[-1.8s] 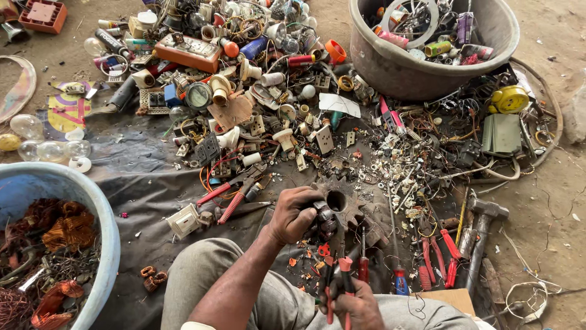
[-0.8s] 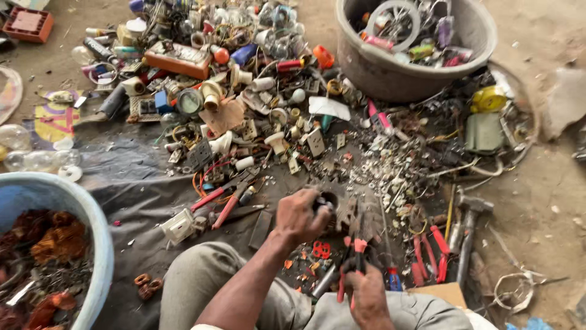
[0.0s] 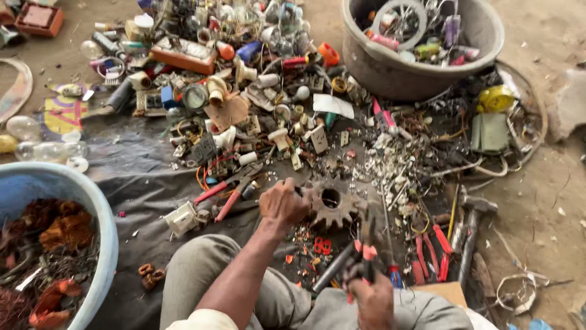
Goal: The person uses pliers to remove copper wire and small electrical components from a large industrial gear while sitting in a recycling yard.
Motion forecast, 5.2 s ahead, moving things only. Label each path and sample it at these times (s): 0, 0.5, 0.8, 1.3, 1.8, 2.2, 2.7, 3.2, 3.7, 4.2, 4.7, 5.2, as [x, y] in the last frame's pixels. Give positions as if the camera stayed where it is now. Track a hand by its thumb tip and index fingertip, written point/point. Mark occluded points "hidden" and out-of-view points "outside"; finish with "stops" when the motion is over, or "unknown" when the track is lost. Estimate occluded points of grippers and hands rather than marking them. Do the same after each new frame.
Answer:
red and black handled pliers: [365, 251] [393, 240] [400, 240] [399, 249] [345, 252] [335, 247] [347, 250] [362, 241] [389, 240] [405, 238] [417, 246] [351, 249]
small black electrical component: [299, 192] [295, 199] [280, 186] [294, 192] [300, 193] [307, 198] [304, 202] [308, 204] [302, 198] [304, 204] [298, 199] [296, 191]
left hand: [305, 191]/[293, 194] [297, 202]/[291, 208] [285, 181]/[281, 189] [301, 195]/[297, 194] [307, 197]/[301, 199] [314, 203]/[307, 201] [311, 203]/[304, 204] [310, 204]/[300, 207] [305, 200]/[300, 202] [304, 210]/[304, 210] [301, 199]/[293, 203] [304, 191]/[294, 192]
right hand: [353, 284]/[352, 274] [374, 265]/[378, 256] [384, 263]/[390, 256] [385, 268]/[386, 257] [341, 281]/[334, 265] [331, 274]/[328, 267] [342, 271]/[339, 258] [354, 268]/[354, 262] [372, 256]/[373, 251] [380, 255]/[382, 250] [391, 257]/[395, 253] [342, 279]/[341, 265]

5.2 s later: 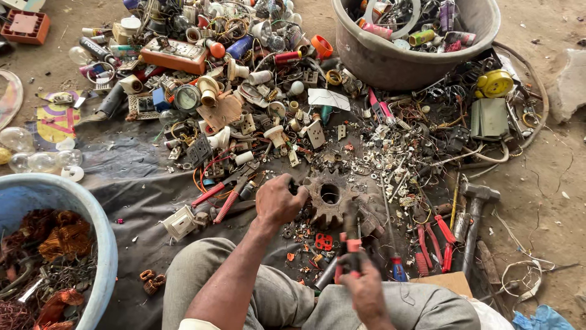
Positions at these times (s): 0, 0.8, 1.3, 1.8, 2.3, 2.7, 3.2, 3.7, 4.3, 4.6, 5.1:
red and black handled pliers: [352, 244] [337, 238] [352, 240] [366, 235] [388, 234] [405, 230] [404, 232] [327, 240] [334, 240] [344, 239] [354, 241]
small black electrical component: [294, 188] [303, 196] [299, 195] [309, 201] [311, 201] [304, 206] [288, 190] [292, 189] [290, 189] [297, 194] [279, 180]
left hand: [302, 187]/[291, 189] [308, 194]/[303, 194] [305, 196]/[300, 197] [311, 200]/[313, 197] [311, 202]/[315, 202] [308, 211]/[308, 211] [292, 190]/[283, 192] [298, 189]/[288, 192] [298, 187]/[293, 191] [300, 194]/[292, 198] [286, 180]/[282, 187]
right hand: [343, 275]/[342, 260] [335, 268]/[330, 268] [344, 268]/[341, 266] [356, 258]/[353, 253] [370, 255]/[371, 249] [382, 248]/[384, 241] [384, 250]/[388, 241] [325, 271]/[324, 265] [333, 270]/[330, 271] [336, 265]/[336, 267] [348, 271]/[348, 271]

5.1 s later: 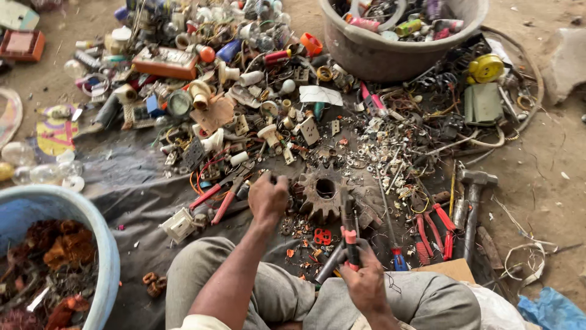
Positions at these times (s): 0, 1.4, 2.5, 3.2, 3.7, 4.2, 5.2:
red and black handled pliers: [350, 237] [352, 245] [354, 251] [369, 246] [360, 251] [375, 258] [318, 249]
small black electrical component: [274, 181] [289, 204] [292, 194] [311, 226] [285, 187] [272, 177] [285, 198]
left hand: [280, 180]/[278, 187] [296, 207]/[291, 213] [297, 194]/[290, 197] [315, 226]/[309, 216] [290, 185]/[283, 194] [268, 172]/[267, 185] [290, 194]/[281, 198]
right hand: [345, 266]/[345, 266] [356, 275]/[351, 270] [357, 288]/[354, 286] [365, 279]/[361, 270] [359, 293]/[357, 280] [369, 296]/[364, 288] [312, 279]/[309, 274]

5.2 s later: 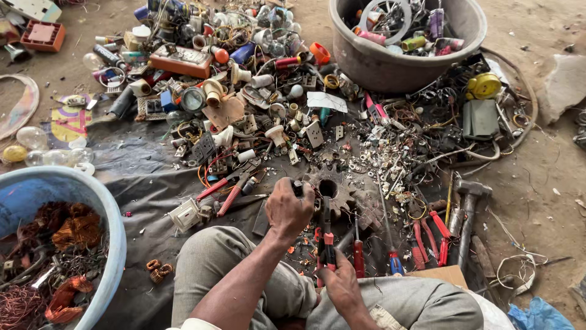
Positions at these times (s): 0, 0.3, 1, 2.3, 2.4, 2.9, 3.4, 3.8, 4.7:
red and black handled pliers: [327, 238] [325, 235] [337, 244] [359, 248] [365, 247] [358, 276] [367, 253] [361, 268] [340, 260]
small black electrical component: [298, 189] [299, 187] [305, 188] [293, 184] [297, 185] [303, 188] [309, 193] [305, 196] [313, 199]
left hand: [303, 185]/[294, 189] [306, 184]/[294, 185] [309, 185]/[302, 186] [294, 180]/[295, 188] [296, 181]/[298, 185] [307, 185]/[300, 185] [309, 194]/[316, 196] [308, 196]/[311, 199] [315, 200]/[315, 198]
right hand: [321, 266]/[318, 261] [321, 264]/[319, 254] [330, 274]/[328, 265] [362, 281]/[360, 276] [364, 283]/[362, 277] [363, 317]/[358, 310] [361, 285]/[361, 274] [358, 304]/[357, 288] [339, 295]/[334, 281]

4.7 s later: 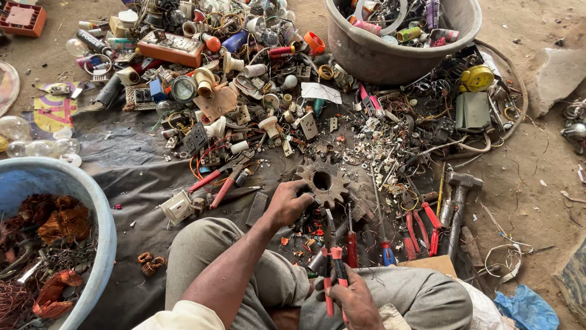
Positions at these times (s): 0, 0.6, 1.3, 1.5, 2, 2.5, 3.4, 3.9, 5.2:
red and black handled pliers: [332, 255] [337, 254] [336, 257] [341, 257] [339, 278] [343, 232] [341, 245] [340, 249] [334, 260]
small black electrical component: [307, 194] [312, 199] [298, 185] [304, 185] [303, 190] [314, 203] [308, 196] [312, 200] [301, 182]
left hand: [310, 196]/[308, 193] [314, 206]/[315, 191] [300, 183]/[306, 178] [306, 189]/[306, 181] [306, 190]/[303, 183] [316, 209]/[313, 201] [307, 201]/[306, 192] [310, 202]/[311, 191] [305, 180]/[303, 181]
right hand: [331, 290]/[326, 275] [341, 292]/[331, 270] [339, 300]/[339, 284] [343, 296]/[332, 276] [335, 306]/[327, 287] [341, 263]/[338, 246] [344, 277]/[340, 265] [340, 273]/[338, 263] [341, 292]/[333, 277]

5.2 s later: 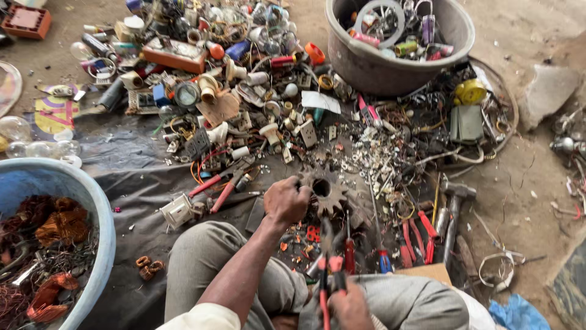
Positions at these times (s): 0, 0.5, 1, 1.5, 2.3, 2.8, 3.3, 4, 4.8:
red and black handled pliers: [331, 265] [353, 239] [349, 289] [349, 293] [363, 225] [428, 270] [353, 249] [372, 251] [319, 264]
small black electrical component: [300, 187] [313, 210] [289, 190] [292, 184] [292, 187] [260, 168] [268, 172] [275, 173] [275, 177]
left hand: [305, 185]/[302, 187] [311, 212]/[312, 204] [291, 185]/[289, 194] [295, 185]/[290, 188] [298, 187]/[296, 191] [266, 166]/[268, 172] [272, 170]/[269, 181] [279, 172]/[276, 181] [282, 175]/[283, 176]
right hand: [337, 297]/[329, 283] [350, 266]/[346, 247] [359, 311]/[348, 293] [358, 326]/[346, 292] [358, 247]/[356, 237] [424, 299]/[423, 266] [356, 283]/[345, 248] [374, 281]/[373, 259] [319, 304]/[318, 263]

